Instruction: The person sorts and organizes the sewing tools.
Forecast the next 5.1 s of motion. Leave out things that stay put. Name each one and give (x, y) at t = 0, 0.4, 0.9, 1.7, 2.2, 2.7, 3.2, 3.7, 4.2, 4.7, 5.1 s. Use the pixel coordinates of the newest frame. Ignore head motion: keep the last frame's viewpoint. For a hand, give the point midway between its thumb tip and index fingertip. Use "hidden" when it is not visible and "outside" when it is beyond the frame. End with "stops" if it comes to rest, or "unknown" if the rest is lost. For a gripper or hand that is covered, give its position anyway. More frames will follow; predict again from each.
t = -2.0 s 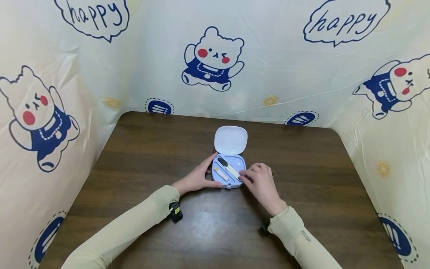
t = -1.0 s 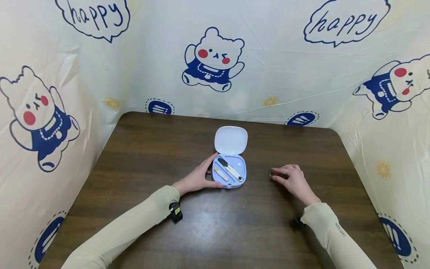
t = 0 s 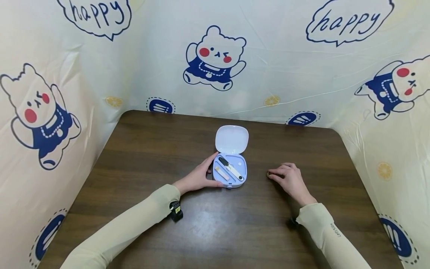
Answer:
small metal thimble ring: (268, 173) (259, 172) (248, 170) (228, 169) (224, 173) (227, 176) stops
right hand: (264, 175) (255, 173) (242, 172) (222, 173) (219, 175) (222, 178) (221, 179) (221, 179) (230, 163) (242, 136) (239, 125)

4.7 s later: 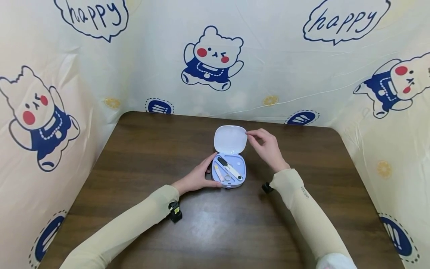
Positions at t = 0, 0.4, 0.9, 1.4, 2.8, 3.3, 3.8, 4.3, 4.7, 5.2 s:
right hand: (241, 136) (237, 125) (232, 126) (232, 130) (231, 163) (230, 175) (228, 178) (225, 175) stops

